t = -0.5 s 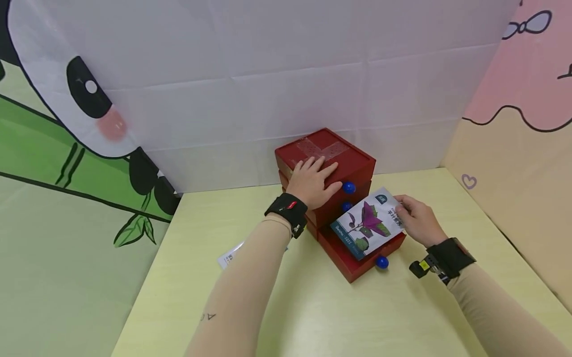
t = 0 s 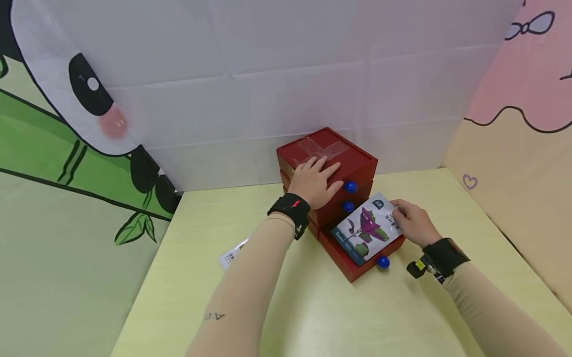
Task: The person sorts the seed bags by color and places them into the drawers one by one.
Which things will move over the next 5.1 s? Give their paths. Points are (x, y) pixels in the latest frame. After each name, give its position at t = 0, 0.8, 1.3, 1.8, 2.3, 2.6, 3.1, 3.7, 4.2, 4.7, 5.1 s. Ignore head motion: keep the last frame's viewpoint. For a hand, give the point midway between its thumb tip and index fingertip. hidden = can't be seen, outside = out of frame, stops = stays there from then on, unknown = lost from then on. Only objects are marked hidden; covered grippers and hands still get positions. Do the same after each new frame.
purple flower seed bag: (367, 229) (362, 236) (359, 239) (358, 240) stops
purple flower seed bag: (233, 255) (233, 255) (233, 255) (233, 255) (233, 255) (233, 255) (233, 255) (233, 255) (233, 255) (259, 254) (259, 254)
right hand: (381, 206) (370, 214) (366, 219) (364, 226) stops

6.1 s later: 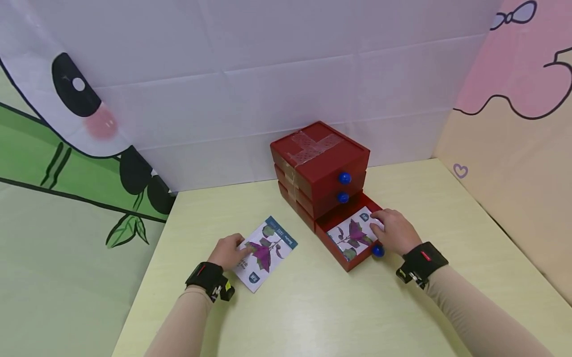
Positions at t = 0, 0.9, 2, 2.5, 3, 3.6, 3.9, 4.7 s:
purple flower seed bag: (263, 254) (281, 250) (326, 242) (335, 245) (342, 240) (355, 227) (359, 228) (351, 257)
left hand: (241, 247) (257, 242) (302, 233) (310, 236) (306, 225) (305, 184) (313, 182) (313, 194)
right hand: (361, 220) (358, 221) (345, 218) (347, 218) (357, 211) (372, 200) (379, 203) (374, 230)

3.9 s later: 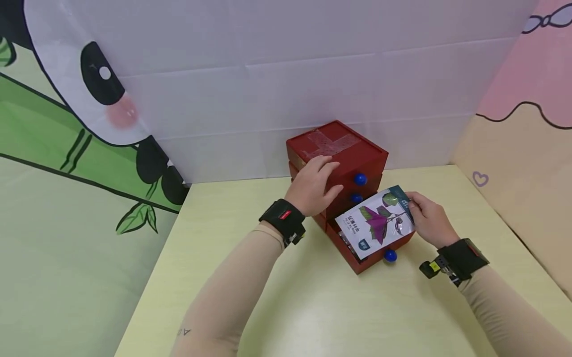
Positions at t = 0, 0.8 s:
purple flower seed bag: (375, 222) (369, 249)
left hand: (331, 175) (331, 186)
right hand: (396, 198) (389, 225)

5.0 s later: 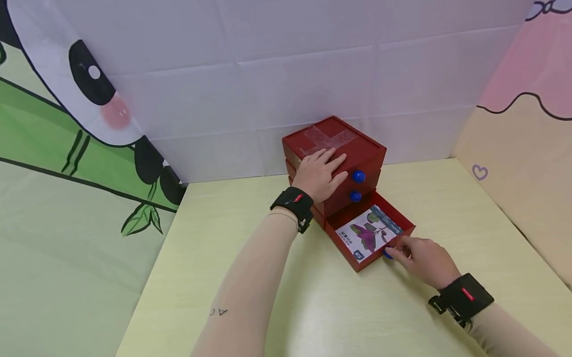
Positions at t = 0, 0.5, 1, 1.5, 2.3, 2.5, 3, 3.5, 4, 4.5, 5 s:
red drawer with blue knob: (371, 243) (371, 242) (371, 240) (366, 234) (358, 224) (356, 223) (354, 219) (351, 215) stops
right hand: (384, 254) (381, 257) (379, 253) (373, 246) (361, 235) (359, 232) (352, 226) (347, 221) stops

